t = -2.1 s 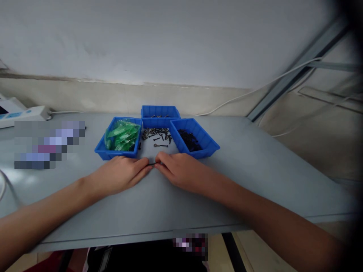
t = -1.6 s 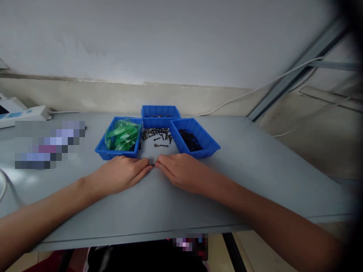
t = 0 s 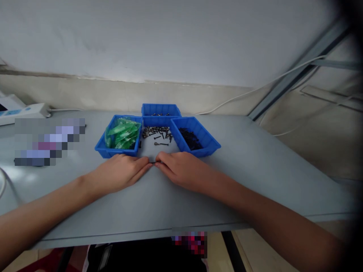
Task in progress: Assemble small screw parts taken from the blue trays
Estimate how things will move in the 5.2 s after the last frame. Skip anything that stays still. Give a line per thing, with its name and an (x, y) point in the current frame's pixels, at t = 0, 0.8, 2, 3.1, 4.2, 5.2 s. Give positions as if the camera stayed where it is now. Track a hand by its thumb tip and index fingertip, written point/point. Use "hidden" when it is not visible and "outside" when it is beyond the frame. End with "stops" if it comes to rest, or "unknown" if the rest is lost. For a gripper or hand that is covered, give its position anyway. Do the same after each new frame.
right hand: (157, 165)/(162, 166) (158, 166)/(163, 168) (157, 166)/(162, 168) (158, 167)/(161, 169) (158, 169)/(162, 171) (156, 175)/(160, 172)

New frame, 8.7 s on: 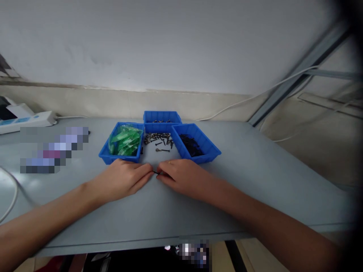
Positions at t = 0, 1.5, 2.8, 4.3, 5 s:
left hand: (151, 175)/(147, 177) (152, 180)/(150, 181) (152, 175)/(150, 175) (150, 183)/(150, 181) (150, 179)/(146, 181)
right hand: (159, 177)/(162, 177) (158, 184)/(157, 181) (158, 177)/(161, 181) (156, 184)/(160, 183) (160, 179)/(162, 178)

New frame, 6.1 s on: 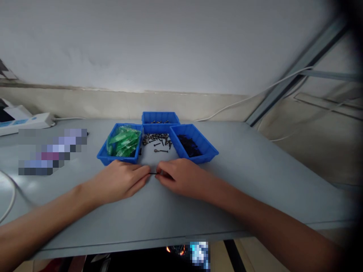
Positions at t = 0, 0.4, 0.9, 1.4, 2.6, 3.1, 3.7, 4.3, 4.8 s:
left hand: (148, 178)/(142, 180) (149, 179)/(145, 183) (148, 180)/(147, 180) (149, 178)/(144, 181) (150, 185)/(149, 184) (149, 180)/(143, 183) stops
right hand: (158, 177)/(162, 178) (155, 182)/(156, 180) (157, 178)/(157, 175) (158, 175)/(162, 175) (155, 182)/(158, 184) (156, 180)/(163, 181) (168, 207)/(172, 196) (156, 179)/(154, 176) (157, 178)/(158, 173)

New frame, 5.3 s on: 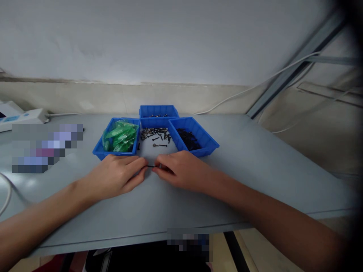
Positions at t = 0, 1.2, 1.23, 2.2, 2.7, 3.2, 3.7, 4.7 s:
left hand: (145, 171)/(143, 172) (148, 175)/(143, 177) (148, 175)/(143, 177) (143, 164)/(142, 169) (145, 163)/(140, 171) (146, 169)/(135, 179) (147, 172)/(139, 177) (146, 173)/(140, 177)
right hand: (156, 171)/(160, 172) (154, 177)/(156, 175) (153, 177)/(156, 175) (163, 172)/(152, 173) (163, 168)/(153, 170) (180, 134)/(176, 130) (159, 165)/(148, 157) (153, 160)/(148, 149)

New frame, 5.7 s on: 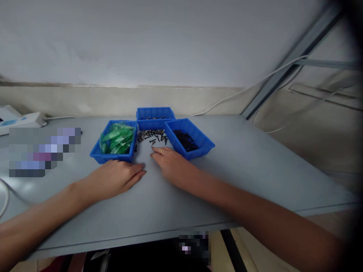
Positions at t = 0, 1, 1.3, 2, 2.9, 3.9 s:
small black screw with fitting: (154, 150) (152, 169) (147, 169) (145, 174) (149, 168) (147, 167)
right hand: (160, 159)/(152, 162) (157, 166)/(151, 169) (154, 170)/(152, 175) (152, 174)/(150, 178) (155, 171)/(154, 171) (151, 169)/(153, 166)

